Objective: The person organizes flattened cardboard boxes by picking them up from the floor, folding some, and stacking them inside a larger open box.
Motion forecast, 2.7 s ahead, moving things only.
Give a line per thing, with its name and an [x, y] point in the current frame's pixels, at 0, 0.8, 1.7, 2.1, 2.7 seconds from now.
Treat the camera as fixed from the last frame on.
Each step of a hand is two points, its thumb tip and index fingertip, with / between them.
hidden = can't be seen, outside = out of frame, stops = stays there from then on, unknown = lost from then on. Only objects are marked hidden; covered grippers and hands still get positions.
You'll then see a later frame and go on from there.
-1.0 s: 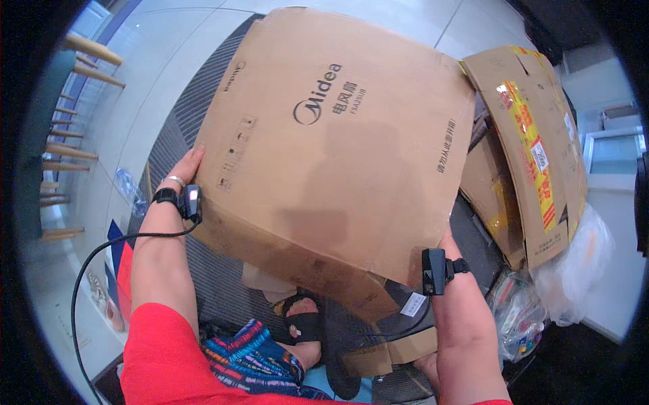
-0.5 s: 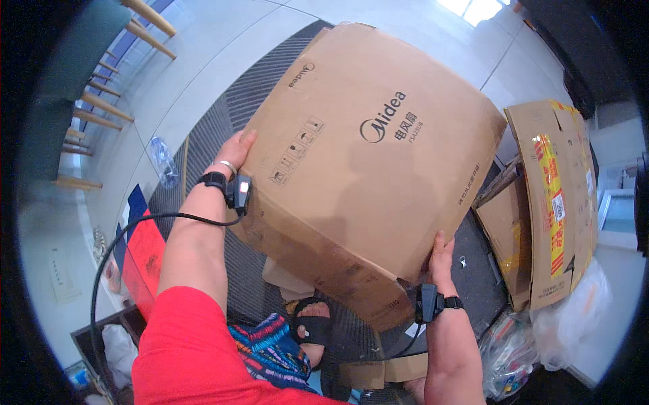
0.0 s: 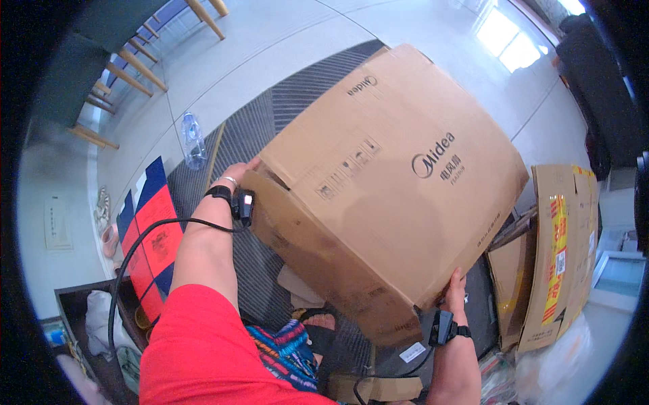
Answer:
large brown Midea cardboard box: [390, 187] [371, 207] [471, 262] [374, 204] [387, 195]
left hand: [256, 158]/[253, 168] [206, 245]/[234, 206] outside [210, 214]/[238, 201] [342, 257]/[359, 207]
right hand: [458, 269]/[460, 269] [477, 279]/[468, 270] [479, 329]/[470, 316] [429, 288]/[456, 275] [398, 293]/[420, 266]

